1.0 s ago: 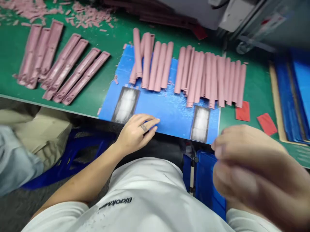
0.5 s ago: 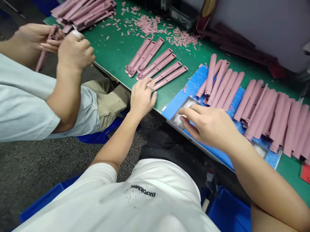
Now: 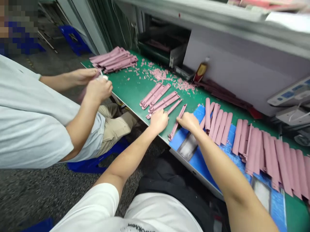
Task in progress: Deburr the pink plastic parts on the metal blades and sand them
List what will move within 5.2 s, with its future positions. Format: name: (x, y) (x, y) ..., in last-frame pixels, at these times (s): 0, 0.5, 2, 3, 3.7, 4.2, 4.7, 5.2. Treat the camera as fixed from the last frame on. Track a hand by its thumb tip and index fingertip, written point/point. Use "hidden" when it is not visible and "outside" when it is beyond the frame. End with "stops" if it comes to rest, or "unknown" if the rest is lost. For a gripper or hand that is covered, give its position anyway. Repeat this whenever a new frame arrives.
pink plastic shell with vent slots: (215, 139) outside outside outside outside outside outside outside
pink plastic shell with vent slots: (171, 109) (185, 103) (205, 118) (202, 113) (215, 119) (211, 118) (211, 121) (181, 158)
left hand: (166, 117)/(167, 116) (192, 118)/(190, 118) (205, 123)/(198, 129) (204, 112)/(202, 119) (219, 127)/(199, 134) (216, 124)/(198, 130) (211, 128)/(196, 134) (203, 171)/(186, 169)

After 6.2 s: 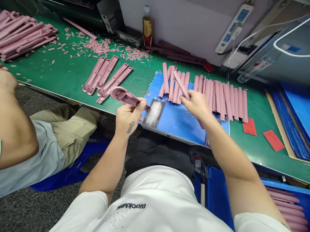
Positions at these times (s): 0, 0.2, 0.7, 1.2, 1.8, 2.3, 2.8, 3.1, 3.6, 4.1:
pink plastic shell with vent slots: (188, 98) (174, 93) (185, 91) (178, 95) (174, 95) (184, 105) (185, 112) (187, 115) (183, 115) (239, 111)
pink plastic shell with vent slots: (130, 100) (127, 103) (120, 108) (119, 112) (119, 113) (143, 84) (162, 97) (164, 97) (161, 100) (125, 77)
smooth pink plastic cover: (172, 82) (172, 82) (172, 82) (172, 82) (172, 82) (174, 80) (183, 67) (188, 72) (181, 73) (174, 83)
left hand: (145, 101)/(144, 103) (143, 101)/(144, 103) (137, 103)/(140, 104) (136, 105)/(139, 106) (137, 106)/(139, 108) (154, 87)/(151, 98) (175, 104)/(170, 107) (175, 108)/(170, 111) (174, 107)/(166, 111) (137, 78)/(138, 100)
right hand: (182, 96)/(186, 101) (168, 96)/(172, 96) (176, 91)/(178, 96) (170, 95)/(175, 98) (168, 98)/(172, 100) (172, 95)/(180, 104) (174, 108)/(176, 113) (178, 110)/(179, 114) (175, 109)/(176, 114) (228, 97)/(221, 112)

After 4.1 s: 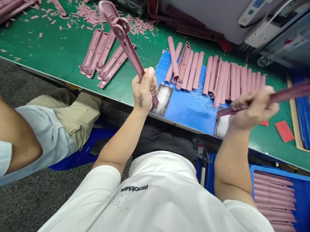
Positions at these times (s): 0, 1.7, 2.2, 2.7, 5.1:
pink plastic shell with vent slots: (266, 101) (282, 80) (277, 89) (285, 90) (255, 96)
pink plastic shell with vent slots: (132, 55) (172, 41) (178, 34) (182, 48) (175, 72)
left hand: (147, 56)/(146, 85) (182, 44)/(168, 67) (191, 47)/(175, 66) (185, 51)/(171, 75) (183, 74)/(167, 89)
right hand: (255, 83)/(241, 101) (271, 75)/(254, 97) (267, 77)/(254, 100) (264, 85)/(254, 106) (257, 88)/(244, 106)

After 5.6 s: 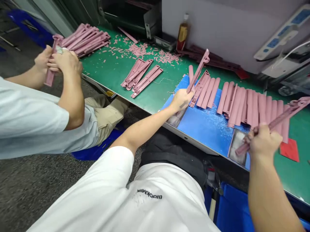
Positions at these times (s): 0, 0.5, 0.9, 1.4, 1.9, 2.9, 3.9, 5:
pink plastic shell with vent slots: (270, 136) (267, 152) (248, 171) (246, 173) outside outside (285, 115) (305, 124)
pink plastic shell with vent slots: (194, 81) (174, 112) (165, 128) (161, 132) (166, 74) (182, 68) hidden (190, 72)
left hand: (196, 87)/(186, 99) (174, 115)/(172, 123) (172, 123)/(177, 118) (167, 130)/(172, 125) (186, 84)/(179, 92) (193, 87)/(179, 98) unknown

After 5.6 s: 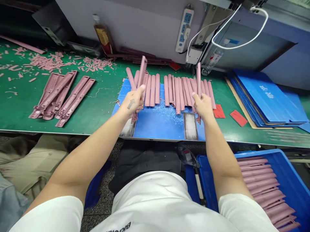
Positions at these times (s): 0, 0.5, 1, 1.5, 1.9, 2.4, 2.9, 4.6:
pink plastic shell with vent slots: (199, 92) (191, 90) stops
pink plastic shell with vent slots: (139, 87) (185, 92) stops
long pink plastic shell: (76, 102) (76, 102) (76, 102) (101, 97) (134, 93) (210, 117) hidden hidden
long pink plastic shell: (52, 94) (52, 94) (52, 94) (69, 107) (49, 89) (81, 88) (135, 105) (67, 96)
left hand: (147, 85)/(139, 96) (174, 91)/(174, 91) (77, 99)/(71, 92) (87, 105)/(83, 105) (81, 98)/(82, 104) (119, 98)/(117, 116) (144, 110)/(135, 123) (115, 106)/(117, 124)
right hand: (192, 93)/(196, 100) (191, 97)/(190, 95) (145, 114)/(147, 113) (108, 100)/(112, 101) (146, 102)/(157, 101) (203, 111)/(201, 125) unknown

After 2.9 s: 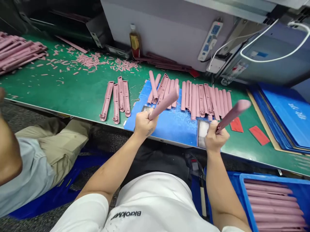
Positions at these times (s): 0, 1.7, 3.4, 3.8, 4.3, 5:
long pink plastic shell: hidden hidden (188, 149) (143, 155) (180, 141) (231, 123)
long pink plastic shell: (161, 106) (116, 93) (115, 141) (47, 168) outside (113, 87)
left hand: (163, 113)/(153, 122) (142, 104)/(138, 121) (129, 129)/(129, 117) (87, 142)/(99, 136) (95, 110)/(105, 113) (133, 87)/(131, 105)

